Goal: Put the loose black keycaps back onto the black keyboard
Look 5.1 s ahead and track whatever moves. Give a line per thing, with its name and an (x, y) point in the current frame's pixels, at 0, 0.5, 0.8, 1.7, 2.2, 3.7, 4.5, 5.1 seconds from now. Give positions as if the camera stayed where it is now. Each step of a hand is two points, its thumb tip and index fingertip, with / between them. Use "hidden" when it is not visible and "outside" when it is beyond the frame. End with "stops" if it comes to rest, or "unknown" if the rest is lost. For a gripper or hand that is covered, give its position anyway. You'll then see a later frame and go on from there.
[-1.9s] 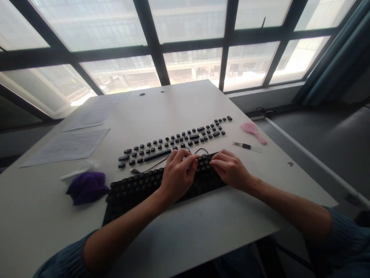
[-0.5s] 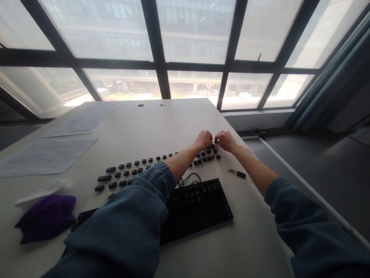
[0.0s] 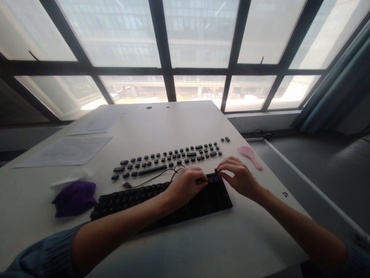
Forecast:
small black keycap: (217, 171) (212, 187) (210, 186) (213, 184) (219, 179) (225, 180) (216, 186) hidden
left hand: (205, 184)/(207, 185) (209, 190)/(210, 192) (210, 190)/(211, 192) stops
right hand: (218, 173)/(217, 174) (215, 189)/(215, 195) (215, 188)/(213, 194) (218, 185)/(214, 188) (221, 180)/(219, 181) (223, 179)/(220, 182) (216, 188)/(214, 193) (216, 187)/(213, 191)

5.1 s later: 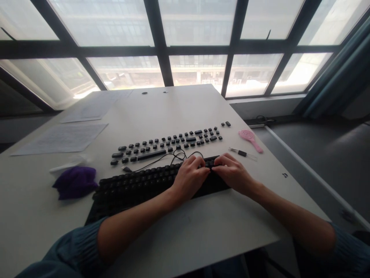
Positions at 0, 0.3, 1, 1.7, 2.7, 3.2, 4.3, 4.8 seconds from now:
small black keycap: (223, 124) (223, 124) (223, 124) (223, 124) (223, 124) (223, 124) (223, 122) (217, 149)
long black numpad keycap: (228, 124) (228, 124) (228, 124) (228, 124) (228, 124) (228, 124) (227, 122) (229, 136)
left hand: (210, 170)/(209, 174) (210, 170)/(209, 174) (210, 171)/(208, 174) (210, 172)/(207, 175) (210, 171)/(207, 175) (209, 168)/(208, 172) (228, 123)/(225, 122) (218, 150)/(219, 150)
right hand: (216, 169)/(213, 174) (215, 170)/(212, 175) (216, 170)/(213, 174) (216, 169)/(214, 173) (215, 170)/(212, 175) (217, 165)/(213, 170) (227, 125)/(225, 124) (227, 138)/(226, 136)

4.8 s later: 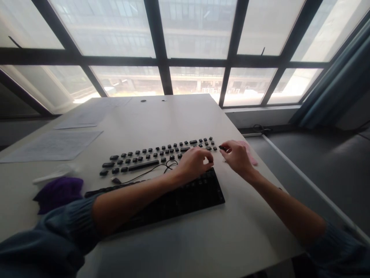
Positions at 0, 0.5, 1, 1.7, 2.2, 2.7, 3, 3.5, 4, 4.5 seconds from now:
small black keycap: (210, 162) (212, 182) (212, 181) hidden hidden hidden hidden hidden hidden hidden
long black numpad keycap: (223, 148) (223, 167) (222, 167) (220, 181) (213, 180) stops
left hand: (212, 163)/(213, 162) (213, 184)/(213, 184) (213, 183)/(212, 185) (191, 178)/(192, 179) (102, 185)/(107, 185) (94, 182)/(99, 181) (95, 183)/(101, 183) stops
right hand: (222, 150)/(220, 148) (222, 169)/(219, 168) (220, 170)/(219, 168) (219, 181)/(219, 180) (216, 181)/(217, 180) (218, 182)/(219, 179) (217, 182)/(220, 180) (214, 182)/(218, 182) stops

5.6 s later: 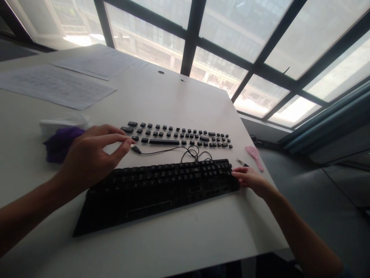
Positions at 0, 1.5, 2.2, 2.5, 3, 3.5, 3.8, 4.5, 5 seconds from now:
left hand: (131, 142)/(131, 144) (131, 144)/(131, 145) (132, 143)/(131, 144) (132, 144)/(131, 145) (132, 143)/(132, 144) (132, 143)/(131, 144) (131, 142)/(131, 144) (126, 137)/(128, 136) (131, 124)/(133, 122)
right hand: (230, 174)/(232, 174) (230, 171)/(226, 171) (228, 173)/(226, 176) (229, 171)/(225, 172) (226, 174)/(224, 173) (226, 172)/(225, 173) (226, 172)/(225, 172) (233, 167)/(231, 168) (232, 163)/(231, 164)

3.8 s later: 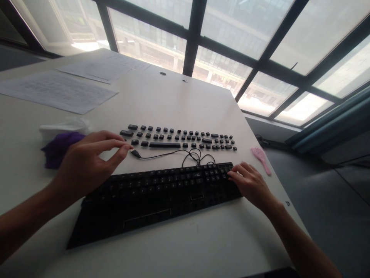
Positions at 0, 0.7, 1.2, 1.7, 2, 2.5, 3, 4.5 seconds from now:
wide black keycap: (133, 127) (133, 127) (133, 127) (117, 135) (63, 194) (73, 223) (79, 217) (84, 219)
small black keycap: (143, 127) (143, 127) (143, 127) (143, 127) (143, 127) (142, 132) (134, 122) (100, 212)
left hand: (128, 147)/(129, 149) (123, 142)/(127, 140) (132, 127)/(134, 125) (117, 139)/(120, 135) (71, 198)/(78, 190) (69, 235)/(82, 224) (72, 232)/(87, 219) (73, 226)/(87, 218)
right hand: (231, 177)/(229, 177) (238, 172)/(236, 173) (237, 168)/(236, 169) (195, 142)/(192, 143) (146, 129)/(145, 129) (140, 132)/(141, 131) (130, 126)/(130, 126) (100, 221)/(103, 225)

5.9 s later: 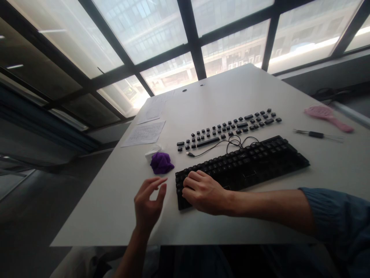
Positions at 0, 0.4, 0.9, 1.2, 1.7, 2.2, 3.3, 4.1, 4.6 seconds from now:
extra-wide black keycap: (180, 144) (180, 143) (175, 139) (161, 170) (182, 196) stops
black modifier keycap: (180, 149) (180, 149) (180, 149) (180, 149) (180, 149) (180, 149) (180, 149) (178, 204) (183, 205)
left hand: (164, 184)/(167, 180) (180, 143)/(179, 142) (177, 142)/(174, 140) (161, 174)/(160, 169) (177, 202)/(181, 197) (177, 200)/(183, 197) (180, 151)/(182, 149) (177, 207)/(178, 205) (181, 209)/(183, 206)
right hand: (185, 194)/(190, 197) (187, 217)/(193, 217) (190, 222)/(196, 223) (194, 224)/(200, 225) (202, 217)/(208, 218) (201, 216)/(208, 217) (199, 211)/(207, 214) (196, 134)/(194, 133) (194, 135)/(193, 136)

